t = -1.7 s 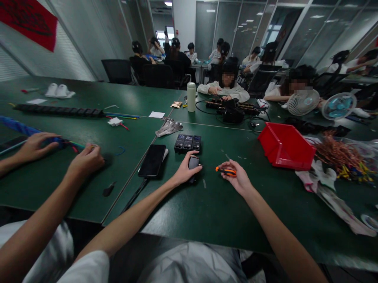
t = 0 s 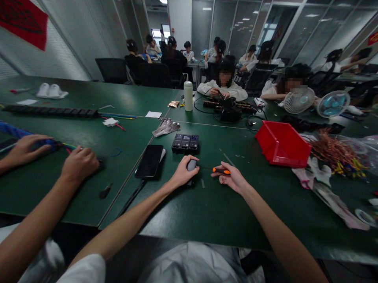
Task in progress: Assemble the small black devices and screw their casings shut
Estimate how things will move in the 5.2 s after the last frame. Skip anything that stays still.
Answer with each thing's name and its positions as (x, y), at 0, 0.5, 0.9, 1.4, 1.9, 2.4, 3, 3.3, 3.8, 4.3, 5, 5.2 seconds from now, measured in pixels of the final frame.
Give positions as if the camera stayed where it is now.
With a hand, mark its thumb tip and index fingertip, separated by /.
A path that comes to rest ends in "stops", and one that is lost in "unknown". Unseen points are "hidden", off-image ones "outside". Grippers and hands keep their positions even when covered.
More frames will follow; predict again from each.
right hand: (223, 162)/(217, 169) (217, 169)/(216, 172) (217, 172)/(216, 171) (221, 166)/(216, 170) (223, 164)/(219, 172) (220, 169)/(218, 170) (218, 172)/(218, 169) (218, 173)/(219, 170) (227, 160)/(218, 168) (218, 169)/(217, 172) (218, 170)/(216, 168) (225, 161)/(216, 167)

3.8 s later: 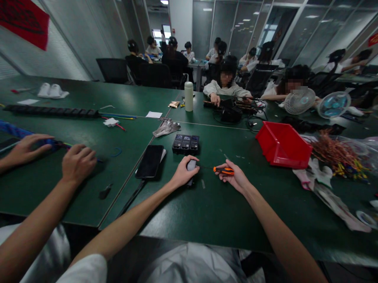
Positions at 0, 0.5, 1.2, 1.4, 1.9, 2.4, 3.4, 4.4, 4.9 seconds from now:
right hand: (227, 160)/(218, 168) (219, 169)/(217, 173) (219, 170)/(216, 168) (225, 162)/(216, 167) (218, 171)/(216, 172) (218, 174)/(216, 170) (220, 175)/(214, 174) (218, 178)/(213, 172) (229, 160)/(221, 166)

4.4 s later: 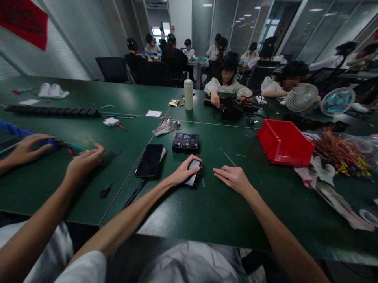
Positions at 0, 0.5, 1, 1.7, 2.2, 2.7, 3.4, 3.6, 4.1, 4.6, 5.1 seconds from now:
right hand: (218, 176)/(213, 170) (229, 159)/(221, 165) (218, 169)/(216, 173) (218, 174)/(214, 168) (224, 161)/(218, 167) (219, 168)/(217, 169) (217, 172)/(217, 168) stops

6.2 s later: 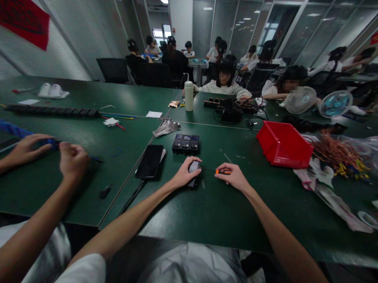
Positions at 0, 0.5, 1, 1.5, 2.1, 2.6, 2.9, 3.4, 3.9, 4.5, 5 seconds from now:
left hand: (201, 170)/(202, 162) (201, 171)/(203, 162) (194, 159)/(199, 161) (196, 162)/(198, 162) stops

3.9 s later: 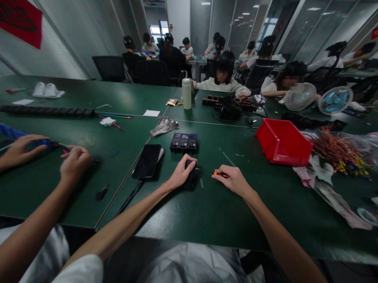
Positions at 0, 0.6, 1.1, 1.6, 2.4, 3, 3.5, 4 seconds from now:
right hand: (214, 177)/(217, 177) (214, 178)/(218, 176) (214, 176)/(215, 175) (215, 177)/(217, 177) (213, 179)/(214, 174) (213, 178)/(215, 174) (212, 177)/(213, 175) (225, 159)/(218, 168)

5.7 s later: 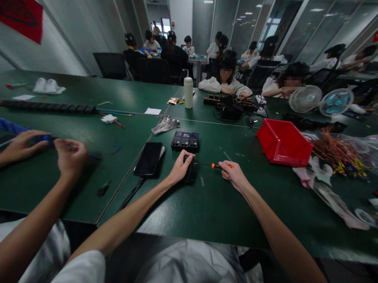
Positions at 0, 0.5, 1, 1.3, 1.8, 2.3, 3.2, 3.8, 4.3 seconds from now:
right hand: (221, 163)/(222, 170) (218, 167)/(219, 166) (227, 158)/(220, 163) (221, 163)/(223, 169) (219, 168)/(220, 166) (223, 161)/(222, 169) (222, 162)/(219, 170) (218, 169)/(218, 168) (219, 165)/(216, 171)

